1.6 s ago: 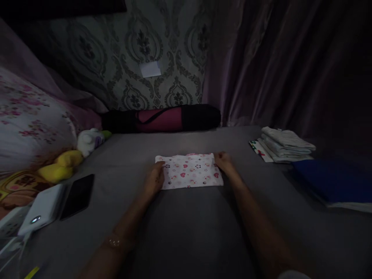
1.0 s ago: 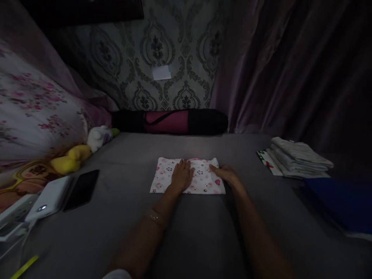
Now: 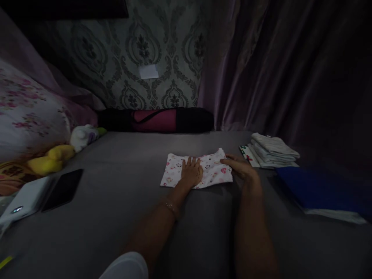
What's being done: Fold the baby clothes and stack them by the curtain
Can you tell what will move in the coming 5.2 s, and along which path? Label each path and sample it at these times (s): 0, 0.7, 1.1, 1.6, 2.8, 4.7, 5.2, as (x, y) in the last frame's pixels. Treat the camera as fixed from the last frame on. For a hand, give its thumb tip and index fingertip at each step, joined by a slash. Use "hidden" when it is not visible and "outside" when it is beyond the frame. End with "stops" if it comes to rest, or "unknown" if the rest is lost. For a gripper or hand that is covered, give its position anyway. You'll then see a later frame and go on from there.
white baby garment with pink print: (198, 170) (185, 171) (178, 170) (177, 170) (179, 170) stops
left hand: (202, 166)/(200, 160) (179, 167)/(180, 162) unknown

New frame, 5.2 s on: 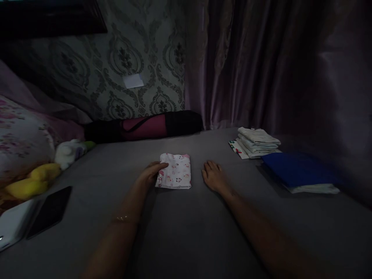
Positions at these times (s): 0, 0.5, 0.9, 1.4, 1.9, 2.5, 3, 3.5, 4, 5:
white baby garment with pink print: (174, 171) (156, 161) (175, 174) (170, 172) (170, 173) (170, 173) (170, 173) (170, 173) (170, 173) (184, 172)
left hand: (170, 165)/(169, 165) (159, 151)/(155, 150) (178, 157)/(176, 158) (184, 162)/(184, 156) (187, 165)/(186, 158) (170, 168)/(169, 162) (167, 167)/(165, 160) (184, 172)/(184, 165) (159, 167)/(156, 168) unknown
right hand: (204, 170)/(205, 164) (203, 170)/(205, 164) (203, 170)/(205, 164) (204, 170)/(205, 164) (204, 170)/(205, 164) (204, 170)/(205, 164) (203, 170)/(205, 164) (203, 170)/(205, 164) (195, 171)/(196, 172) (197, 168)/(193, 171)

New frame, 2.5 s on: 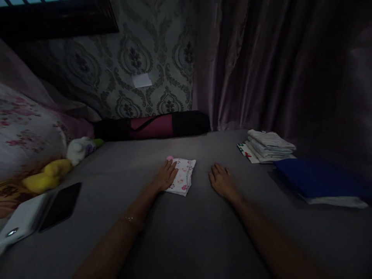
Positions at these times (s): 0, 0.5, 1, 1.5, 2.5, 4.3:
white baby garment with pink print: (178, 176) (178, 176) (178, 176) (176, 176) (193, 177) (329, 176)
left hand: (176, 170)/(175, 164) (173, 169)/(171, 161) (191, 175)/(191, 167) (164, 169)/(162, 169) unknown
right hand: (210, 173)/(212, 167) (210, 173)/(212, 167) (210, 173)/(211, 167) (202, 175)/(202, 175) (205, 172)/(201, 175) (348, 175)/(344, 175)

